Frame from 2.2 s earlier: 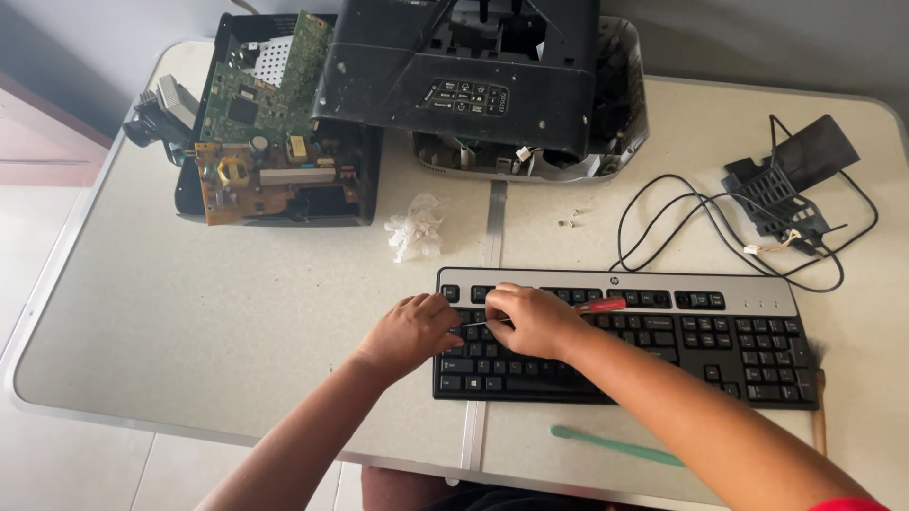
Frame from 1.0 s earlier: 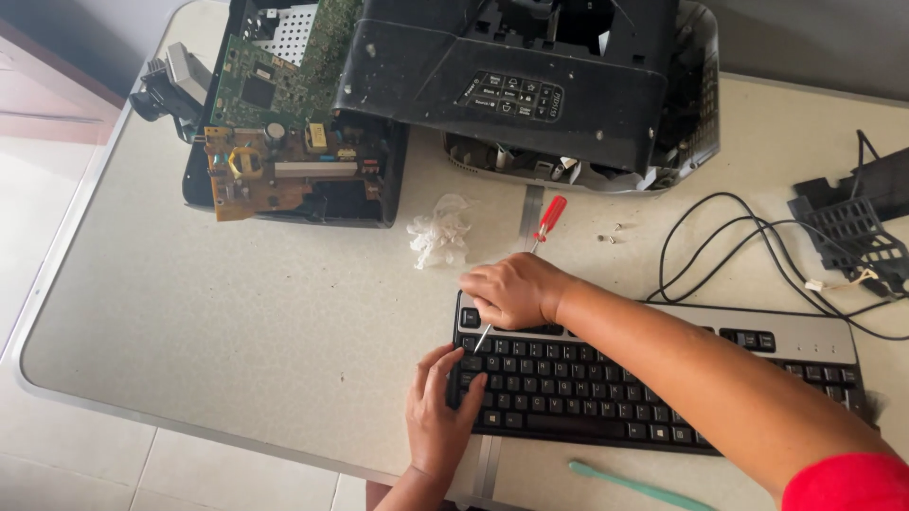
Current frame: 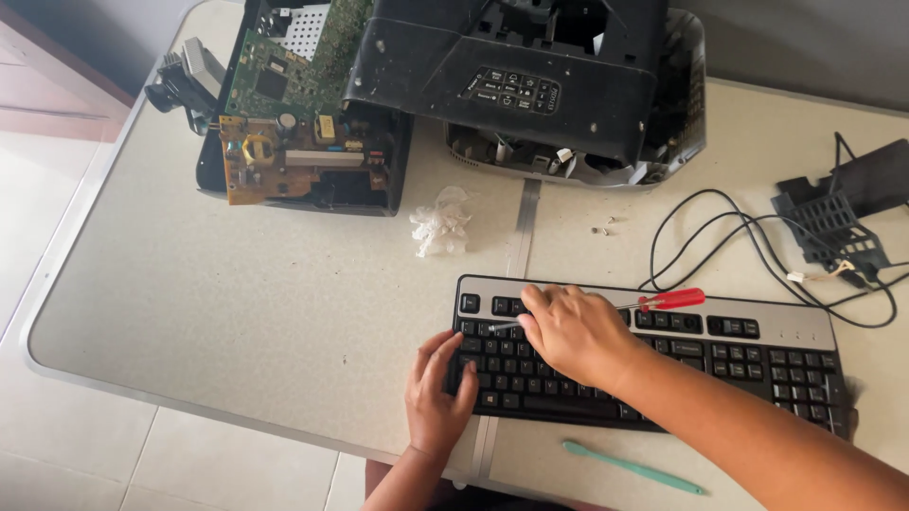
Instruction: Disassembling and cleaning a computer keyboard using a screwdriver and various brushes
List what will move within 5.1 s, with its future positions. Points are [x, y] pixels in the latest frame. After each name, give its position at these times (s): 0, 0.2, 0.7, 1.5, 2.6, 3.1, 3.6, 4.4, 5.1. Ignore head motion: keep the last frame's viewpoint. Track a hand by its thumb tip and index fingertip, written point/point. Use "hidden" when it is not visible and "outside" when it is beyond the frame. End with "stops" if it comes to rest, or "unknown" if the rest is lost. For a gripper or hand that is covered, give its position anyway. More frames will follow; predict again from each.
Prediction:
red-handled screwdriver: [602, 311] [597, 330] [559, 348] [543, 400] [536, 399] [544, 388] [543, 426] [577, 391] [574, 383]
right hand: [523, 318]/[533, 300] [523, 341]/[529, 334] [498, 362]/[496, 362] [510, 380]/[512, 376] [507, 376]/[504, 374] [508, 368]/[506, 362] [497, 377]/[495, 366] [546, 376]/[531, 376] [533, 373]/[528, 375]

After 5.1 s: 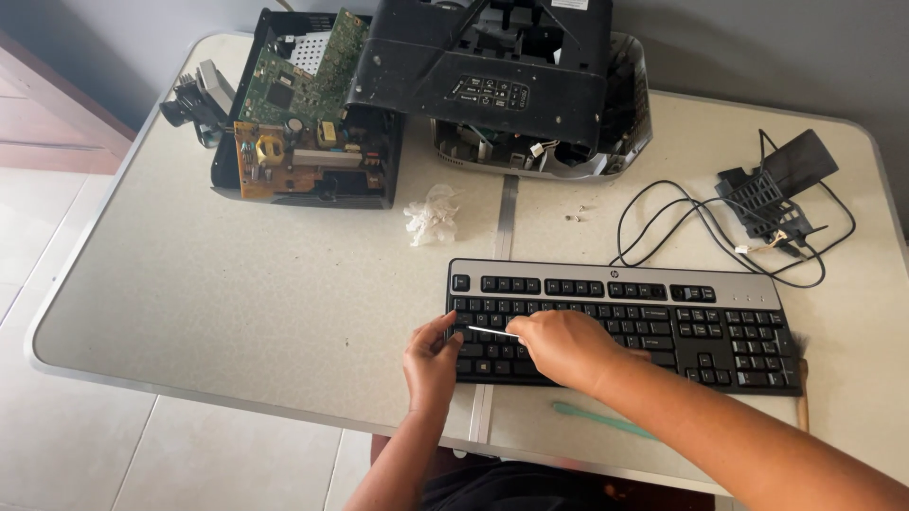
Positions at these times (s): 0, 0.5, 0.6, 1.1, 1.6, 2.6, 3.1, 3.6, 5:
red-handled screwdriver: [560, 342] [543, 332] [539, 324] [549, 277] [529, 279] [488, 237] [492, 269] [487, 254] [507, 239]
right hand: [522, 335]/[518, 340] [501, 334]/[510, 346] [495, 327]/[503, 347] [527, 295]/[521, 305] [496, 302]/[500, 313] [479, 263]/[481, 275] [469, 301]/[479, 299] [470, 294]/[477, 301] [467, 255]/[445, 237]

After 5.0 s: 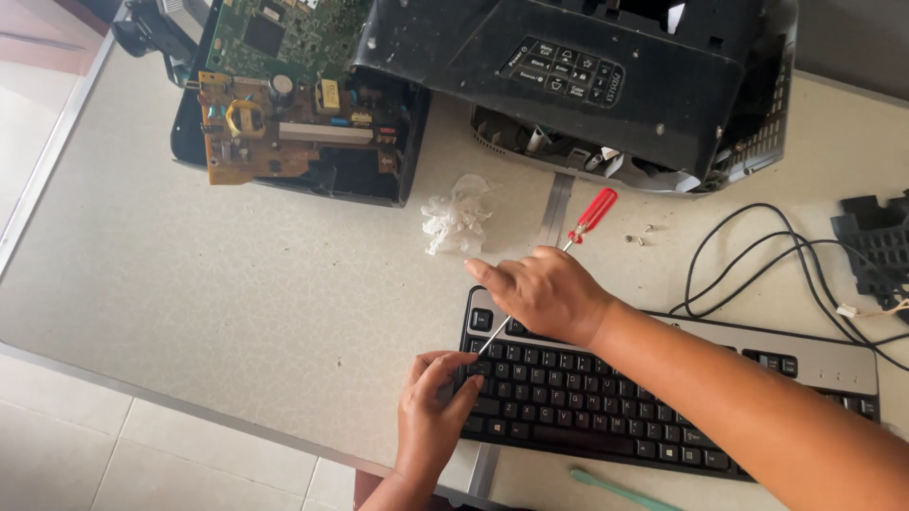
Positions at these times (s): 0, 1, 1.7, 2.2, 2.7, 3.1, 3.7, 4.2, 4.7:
red-handled screwdriver: [548, 273] [668, 437] [600, 363] [586, 327] [591, 348] [573, 417] [593, 400] [588, 402] [611, 384]
left hand: [475, 381]/[475, 361] [475, 400]/[466, 369] [479, 387]/[474, 361] [476, 387]/[474, 362] [478, 387]/[475, 361] [474, 390]/[476, 364] [488, 347]/[487, 339] [482, 351]/[480, 334] [480, 351]/[481, 324]
right hand: [493, 281]/[469, 261] [605, 417]/[593, 385] [543, 371]/[537, 374] [536, 356]/[530, 354] [537, 370]/[534, 368] [532, 393]/[535, 388] [542, 373]/[543, 369] [538, 378]/[539, 376] [551, 372]/[545, 358]

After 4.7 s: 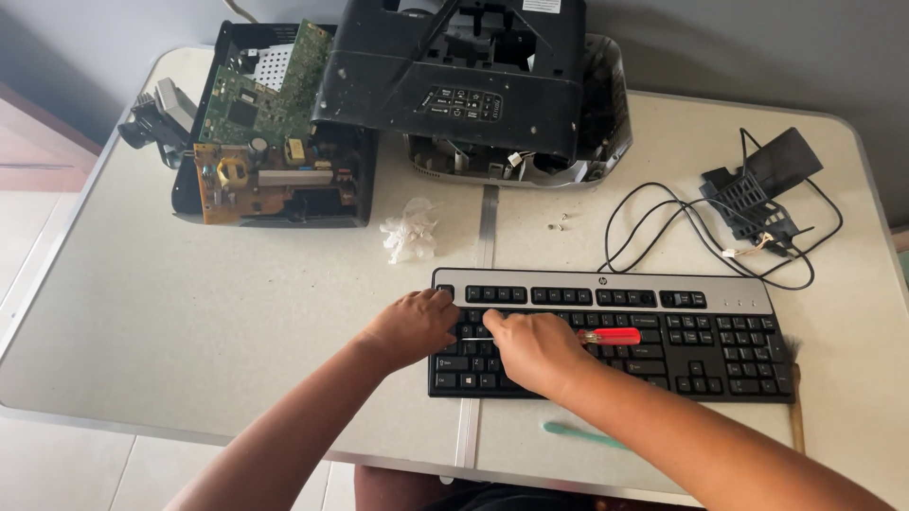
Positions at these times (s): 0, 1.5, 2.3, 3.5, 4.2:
red-handled screwdriver: [554, 338] [546, 325] [547, 326] [530, 293] [495, 263]
right hand: [504, 338]/[499, 329] [501, 334]/[498, 328] [492, 325]/[489, 325] [495, 306]/[500, 305] [455, 264]/[447, 244]

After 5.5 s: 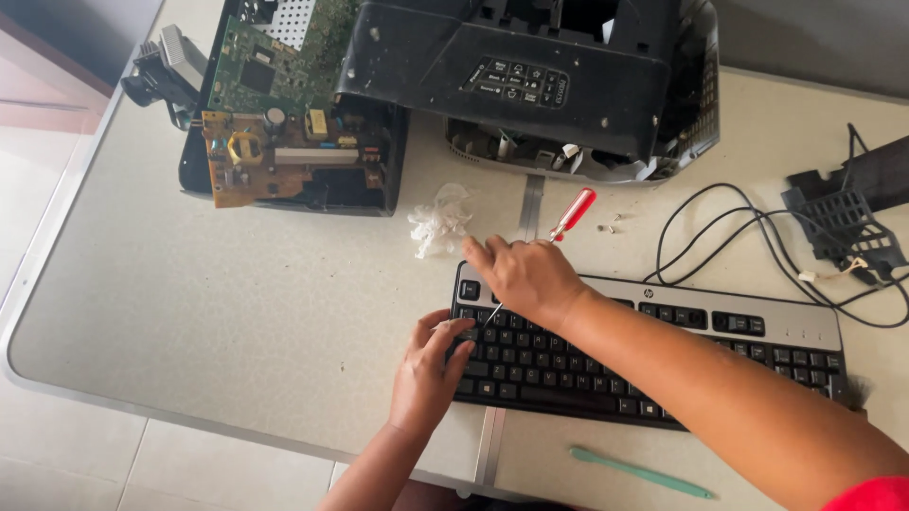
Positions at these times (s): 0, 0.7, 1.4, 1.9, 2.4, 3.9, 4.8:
red-handled screwdriver: [540, 258] [564, 273] [513, 255] [529, 263] [528, 260] [587, 335] [556, 380]
right hand: [490, 255]/[468, 238] [522, 272]/[501, 245] [470, 268]/[445, 258] [489, 255]/[486, 249] [478, 251]/[482, 245] [522, 342]/[542, 341] [513, 359]/[519, 364]

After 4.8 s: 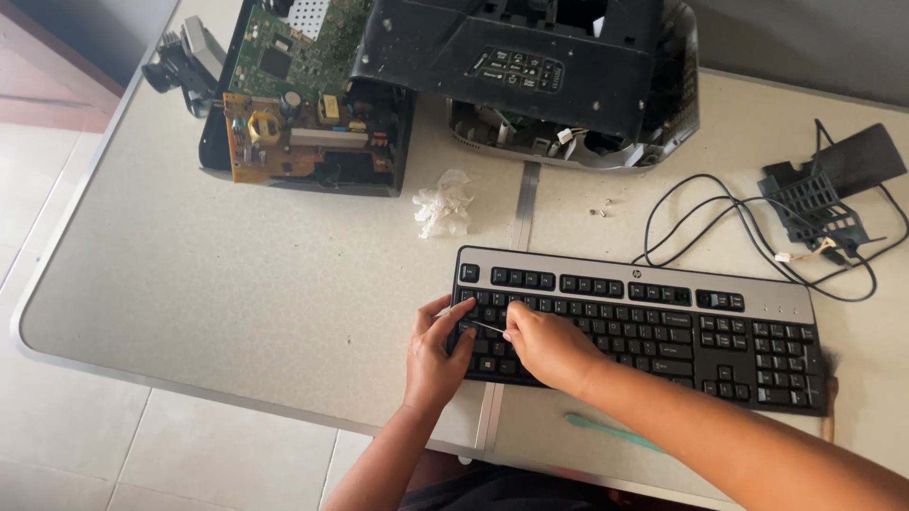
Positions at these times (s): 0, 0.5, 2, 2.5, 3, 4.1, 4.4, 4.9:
red-handled screwdriver: [551, 349] [545, 363] [513, 398] [518, 428] [522, 419] [530, 429] stops
green toothbrush: [625, 434] [625, 434] [625, 434] [625, 434] [625, 434] [560, 343] [527, 324] [567, 362]
black keycap: hidden hidden [422, 239] [406, 218] [395, 248] [389, 290] stops
left hand: [470, 335]/[471, 300] [472, 333]/[471, 298] [450, 322]/[455, 298] [404, 242]/[397, 209] [405, 258]/[392, 235] [468, 361]/[449, 321] stops
right hand: [511, 331]/[516, 335] [511, 342]/[509, 342] [518, 432]/[502, 407] [546, 436]/[519, 421] [568, 443]/[570, 419] [565, 356]/[553, 338] [525, 332]/[517, 322] [579, 373]/[566, 357]

